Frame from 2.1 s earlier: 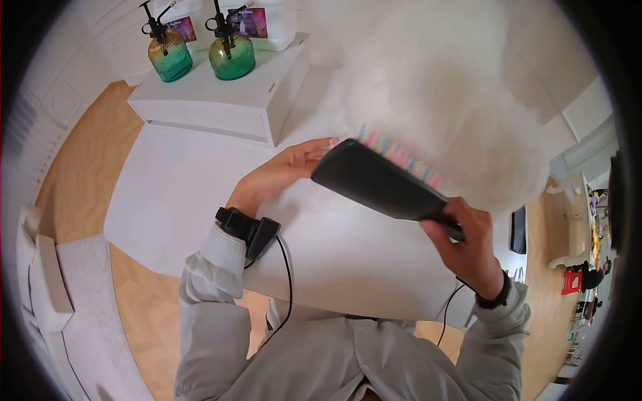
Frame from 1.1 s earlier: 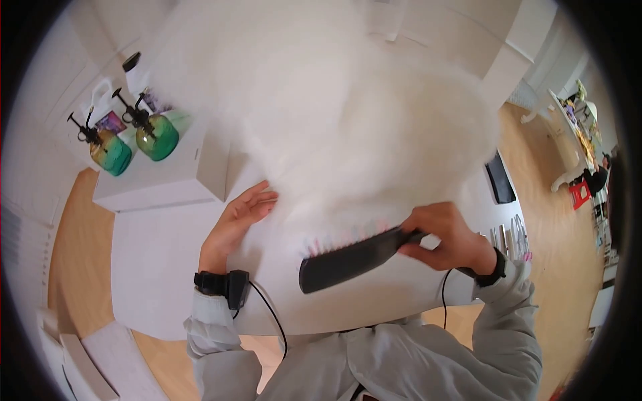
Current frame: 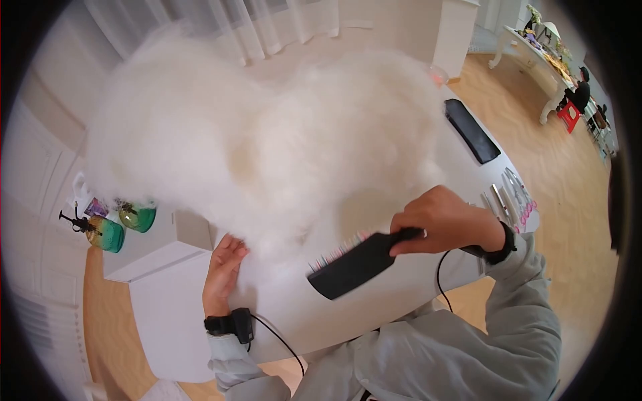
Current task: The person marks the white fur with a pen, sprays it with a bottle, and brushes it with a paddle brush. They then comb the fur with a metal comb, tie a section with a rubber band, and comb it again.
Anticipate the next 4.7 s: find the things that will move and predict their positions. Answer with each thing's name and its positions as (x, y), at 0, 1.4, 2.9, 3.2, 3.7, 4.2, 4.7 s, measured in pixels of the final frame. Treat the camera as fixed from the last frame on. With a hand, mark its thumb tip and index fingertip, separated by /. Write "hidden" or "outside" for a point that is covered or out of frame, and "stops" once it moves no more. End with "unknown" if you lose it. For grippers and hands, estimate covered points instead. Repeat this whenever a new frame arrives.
black paddle brush: (356, 265) (403, 260) (404, 283) (421, 155) (464, 120) (496, 103) (405, 63)
left hand: (244, 253)/(239, 239) (239, 253)/(233, 242) (232, 250)/(228, 233) (217, 258)/(208, 226) (289, 279)/(298, 239) (325, 225)/(345, 185) (374, 167)/(364, 114)
right hand: (397, 251)/(403, 232) (446, 247)/(451, 228) (447, 272)/(451, 267) (464, 220)/(447, 230) (476, 192)/(457, 190) (495, 141)/(484, 140) (479, 125)/(453, 125)

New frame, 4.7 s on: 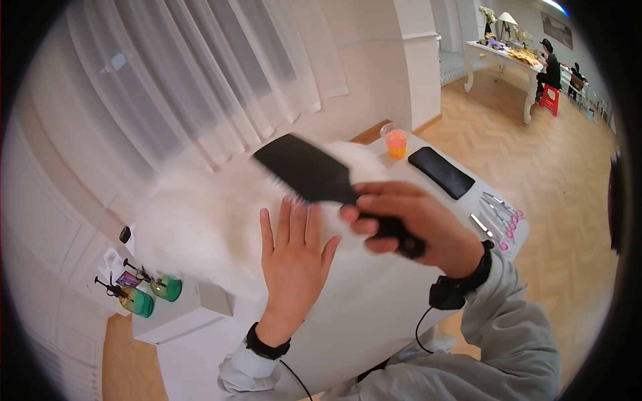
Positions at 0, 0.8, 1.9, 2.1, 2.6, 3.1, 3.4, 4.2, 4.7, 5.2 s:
black paddle brush: (313, 174) (440, 196) (429, 240) (441, 219) (395, 273) (347, 245) (333, 336) (300, 335) (312, 358) (328, 325)
left hand: (331, 238)/(314, 203) (379, 184)/(373, 160) (332, 302)/(342, 284) (324, 311)/(333, 292) (302, 323)/(313, 307) (274, 319)/(270, 305) (251, 318)/(242, 302) (269, 354)/(262, 330) (243, 349)/(244, 332) (271, 314)/(252, 294)
right hand: (374, 196)/(358, 201) (446, 207)/(444, 216) (420, 262)/(421, 274) (425, 256)/(425, 263) (430, 282)/(432, 263) (377, 285)/(382, 251) (371, 328)/(367, 314) (342, 333)/(335, 320) (349, 346)/(340, 333) (366, 325)/(365, 310)

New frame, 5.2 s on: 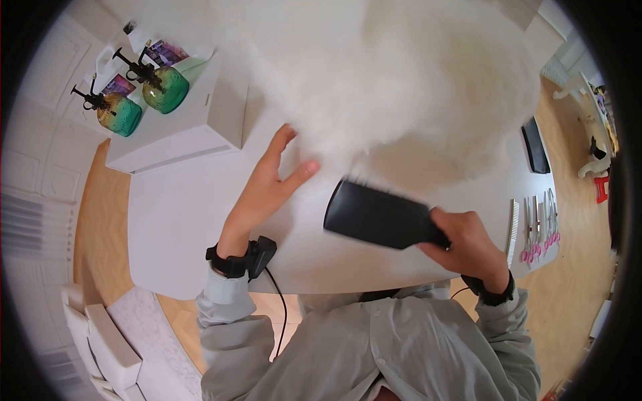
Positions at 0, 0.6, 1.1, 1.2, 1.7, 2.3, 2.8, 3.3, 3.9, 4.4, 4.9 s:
black paddle brush: (379, 216) (331, 197) (475, 171) (548, 166) (445, 100) (433, 31) (428, 11) (486, 36) (514, 192) (429, 185) (397, 210)
fluffy white dog model: (371, 75) (371, 75) (371, 75) (371, 75) (361, 41) (339, 25) (327, 24) (357, 26) (372, 25) (350, 29) (377, 41)
left hand: (313, 165)/(290, 128) (284, 192)/(290, 160) (298, 160)/(274, 113) (308, 144)/(284, 97) (333, 145)/(333, 112) (401, 142)/(369, 136) (422, 122)/(385, 129) (409, 183)/(377, 160) (332, 131)/(299, 105) (333, 142)/(326, 134) (342, 150)/(329, 128)
right hand: (425, 241)/(439, 222) (392, 221)/(405, 202) (458, 217)/(470, 198) (477, 203)/(486, 183) (427, 169)/(431, 132) (427, 94)/(420, 73) (416, 61)/(403, 47) (465, 82)/(469, 68) (478, 144)/(496, 148) (477, 180)/(477, 169) (449, 228)/(461, 203)

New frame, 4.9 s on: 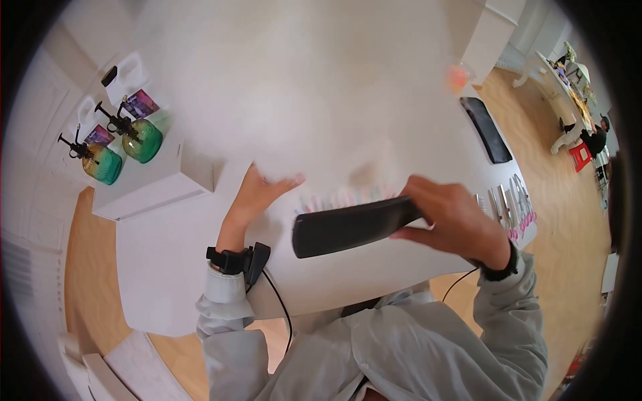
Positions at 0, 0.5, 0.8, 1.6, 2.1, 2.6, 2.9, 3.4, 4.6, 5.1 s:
black paddle brush: (351, 226) (298, 186) (291, 260) (345, 267) (354, 242) (317, 256) (280, 216) (268, 200) (386, 190) (408, 172)
fluffy white dog model: (311, 85) (343, 76) (259, 80) stops
left hand: (300, 181)/(288, 163) (272, 195)/(252, 147) (256, 175)/(250, 149) (246, 189)/(259, 181) (284, 212)/(301, 196) (239, 200)/(255, 194) (252, 203)/(261, 174) (239, 192)/(244, 165) (305, 233)/(329, 212) (337, 219)/(323, 178)
right hand: (402, 232)/(408, 209) (354, 242)/(370, 217) (343, 286)/(355, 263) (391, 270)/(391, 250) (400, 247)/(406, 228) (367, 260)/(371, 247) (342, 260)/(334, 251) (335, 250)/(313, 232) (431, 189)/(440, 178) (445, 168)/(454, 162)

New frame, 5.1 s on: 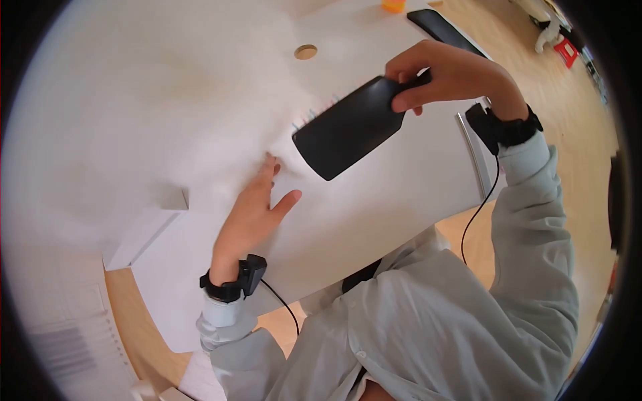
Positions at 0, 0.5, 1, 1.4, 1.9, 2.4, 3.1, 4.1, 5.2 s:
black paddle brush: (351, 125) (347, 66) (384, 62) (373, 119) (379, 92) (367, 38) (400, 158) (235, 225) (416, 81)
fluffy white dog model: (150, 115) (150, 115) (150, 115) (150, 115) (150, 115) (150, 115) (150, 115) (150, 115) (222, 64)
left hand: (300, 198)/(275, 159) (294, 199)/(293, 179) (325, 137)/(323, 105) (338, 201)/(351, 172) (313, 164)/(330, 138) (331, 174)/(339, 145) (334, 223)/(348, 202) (170, 174)/(186, 164) (188, 145)/(194, 112)
right hand: (394, 105)/(408, 93) (393, 54)/(413, 68) (421, 66)/(444, 80) (409, 105)/(434, 118) (418, 87)/(445, 102) (425, 58)/(417, 70) (428, 137)/(439, 132) (312, 249)/(308, 229) (349, 114)/(352, 128)

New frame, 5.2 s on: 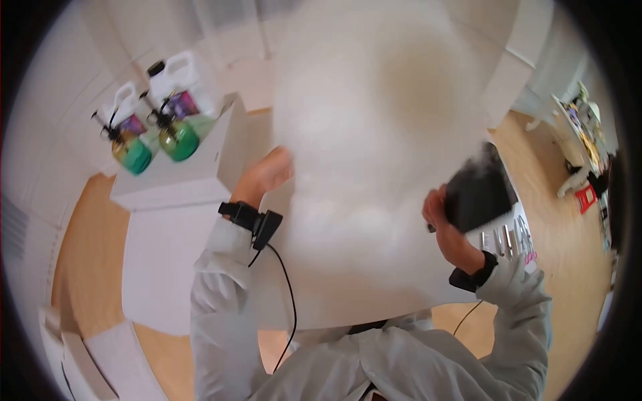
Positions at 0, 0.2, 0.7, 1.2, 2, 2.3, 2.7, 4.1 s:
black paddle brush: (478, 193) (457, 139) (420, 73) (386, 42) (545, 103) (597, 169) (415, 242) (425, 272)
fluffy white dog model: (376, 115) (348, 107) (356, 102) (415, 110) (416, 111) (416, 107) (416, 110) (403, 124)
left hand: (318, 152)/(320, 130) (371, 133)/(372, 118) (380, 144)/(387, 140) (385, 150)/(375, 145) (401, 204)/(391, 184) (403, 201)/(394, 186) (395, 198)/(393, 186) (336, 165)/(345, 163)
right hand: (429, 198)/(425, 208) (431, 144)/(415, 155) (397, 125)/(385, 126) (426, 105)/(416, 111) (532, 110)/(520, 124) (580, 183)/(557, 181) (440, 268)/(466, 244) (458, 271)/(477, 254)

